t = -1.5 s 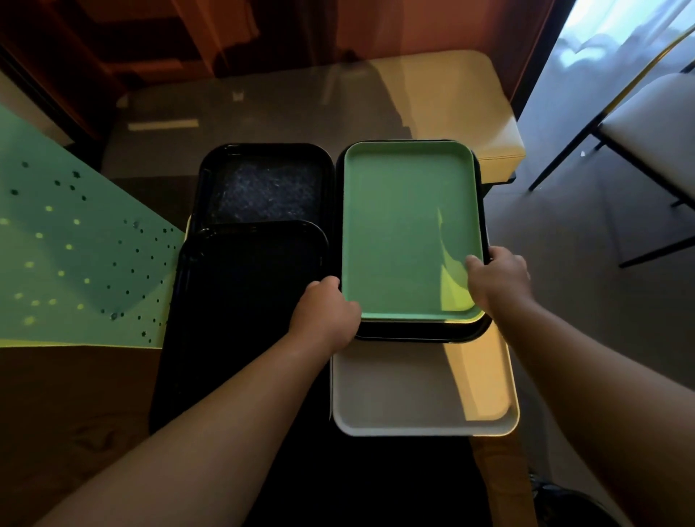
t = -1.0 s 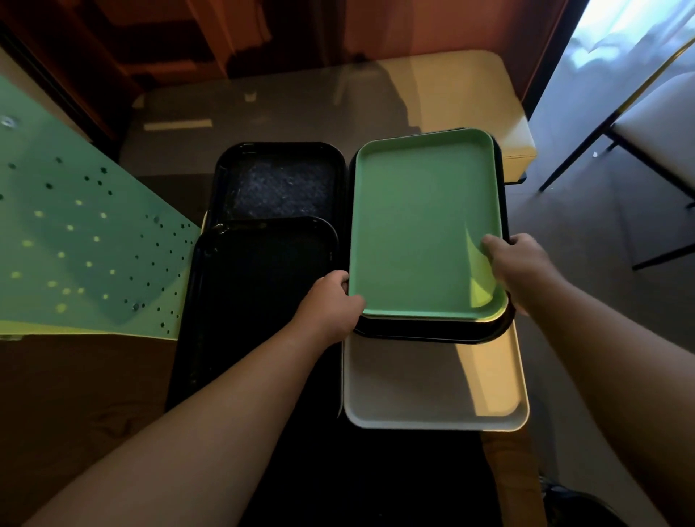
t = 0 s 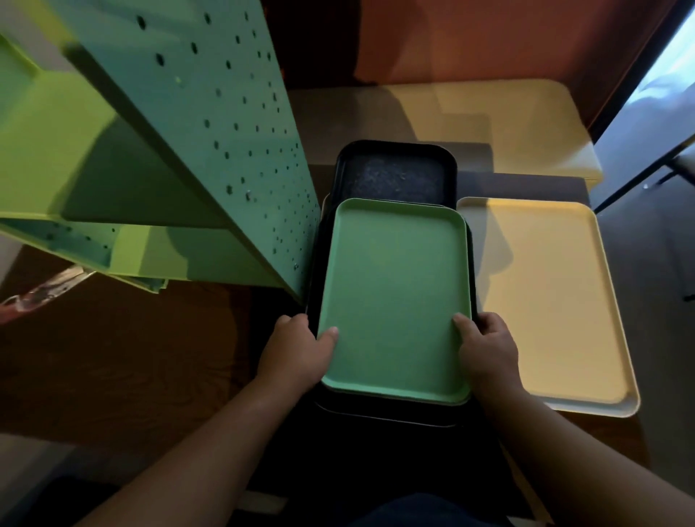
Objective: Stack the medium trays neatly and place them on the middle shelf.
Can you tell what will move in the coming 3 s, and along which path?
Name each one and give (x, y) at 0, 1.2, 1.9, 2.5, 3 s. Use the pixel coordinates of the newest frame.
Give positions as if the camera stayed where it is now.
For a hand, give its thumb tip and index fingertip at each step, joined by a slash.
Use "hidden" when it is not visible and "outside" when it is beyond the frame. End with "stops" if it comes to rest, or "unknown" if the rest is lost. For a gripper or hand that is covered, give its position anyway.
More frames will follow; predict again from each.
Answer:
green tray nested on black tray stack: (396, 299) (410, 263) (394, 211) (391, 207) (393, 196)
plain black medium tray: (386, 418) (330, 244) hidden hidden hidden
left hand: (334, 325)/(309, 326) (361, 301)/(328, 310) (372, 241)/(329, 224) (374, 247)/(347, 220) (385, 310)/(402, 226)
right hand: (462, 315)/(461, 320) (474, 285)/(475, 292) (445, 232)/(458, 238) (439, 223)/(449, 239) (449, 208)/(448, 211)

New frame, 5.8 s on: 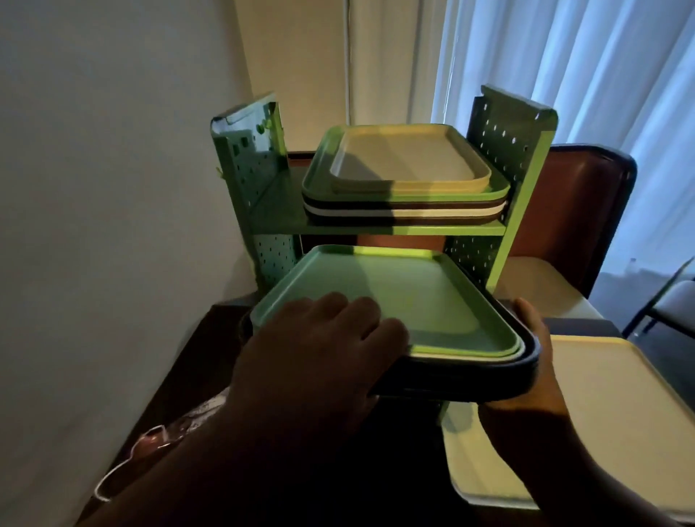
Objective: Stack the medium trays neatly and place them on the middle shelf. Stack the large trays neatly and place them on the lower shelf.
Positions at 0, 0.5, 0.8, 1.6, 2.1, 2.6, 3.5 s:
green tray nested on black tray stack: (391, 304) (374, 304) (378, 286) (385, 285) stops
large white tray: (608, 413) (608, 413) (608, 413) (608, 413) (628, 418) (632, 416) (489, 415)
large pale cream tray: (478, 456) (478, 456) (478, 456) (478, 456) (478, 456) (478, 456) (486, 423)
left hand: (387, 398)/(387, 339) (357, 408)/(362, 363) (381, 366)/(375, 340) (564, 382)/(569, 376) (627, 441)/(600, 424) (604, 435)/(566, 420) (449, 431)/(439, 427)
right hand: (442, 365)/(477, 286) (431, 399)/(395, 375) (428, 345)/(412, 347) (537, 383)/(533, 375) outside outside (580, 453)/(568, 442)

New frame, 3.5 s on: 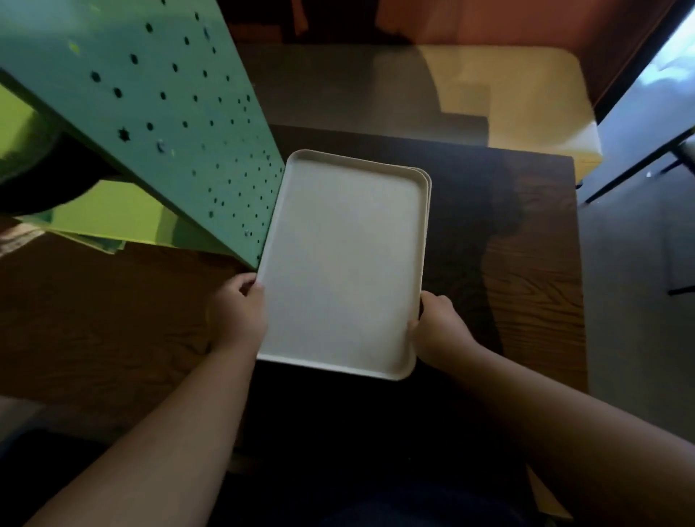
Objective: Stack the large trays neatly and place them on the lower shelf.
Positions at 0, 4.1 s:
large white tray: (345, 264) outside
large pale cream tray: (350, 269) outside
left hand: (257, 284)/(256, 276) outside
right hand: (409, 317)/(409, 303) outside

